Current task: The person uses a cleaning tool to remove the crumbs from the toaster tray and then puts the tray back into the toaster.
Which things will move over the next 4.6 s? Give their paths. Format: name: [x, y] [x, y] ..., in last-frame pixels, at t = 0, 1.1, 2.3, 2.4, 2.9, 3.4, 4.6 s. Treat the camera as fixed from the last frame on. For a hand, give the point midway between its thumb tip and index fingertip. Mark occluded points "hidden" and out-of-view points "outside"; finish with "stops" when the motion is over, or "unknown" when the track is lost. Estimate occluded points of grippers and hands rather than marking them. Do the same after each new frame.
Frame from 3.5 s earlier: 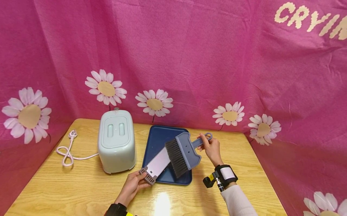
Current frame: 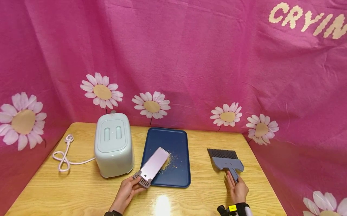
blue-gray hand brush: [227, 163] [221, 153] [221, 158] stops
metal toaster crumb tray: [153, 166] [153, 168] [157, 164] [158, 163] [162, 161] [164, 158] [168, 165]
left hand: [143, 173] [143, 174] [149, 172] [151, 171] [158, 173] [162, 173] [147, 176]
right hand: [236, 168] [225, 165] [193, 163] [184, 165] [163, 173] [163, 173] [176, 175]

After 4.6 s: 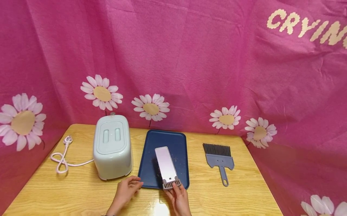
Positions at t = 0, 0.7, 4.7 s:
metal toaster crumb tray: [167, 167] [149, 187] hidden
left hand: [145, 178] [109, 155] [114, 153]
right hand: [175, 177] [161, 195] unknown

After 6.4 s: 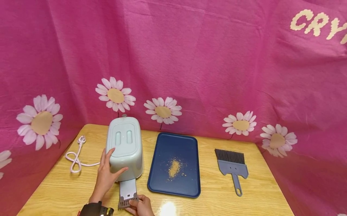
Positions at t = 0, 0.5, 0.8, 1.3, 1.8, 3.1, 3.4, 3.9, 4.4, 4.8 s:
metal toaster crumb tray: [128, 191] [128, 188] [127, 187] [127, 186] [128, 187] hidden [128, 183] stops
right hand: [135, 196] [134, 188] [134, 185] [134, 182] [133, 188] unknown

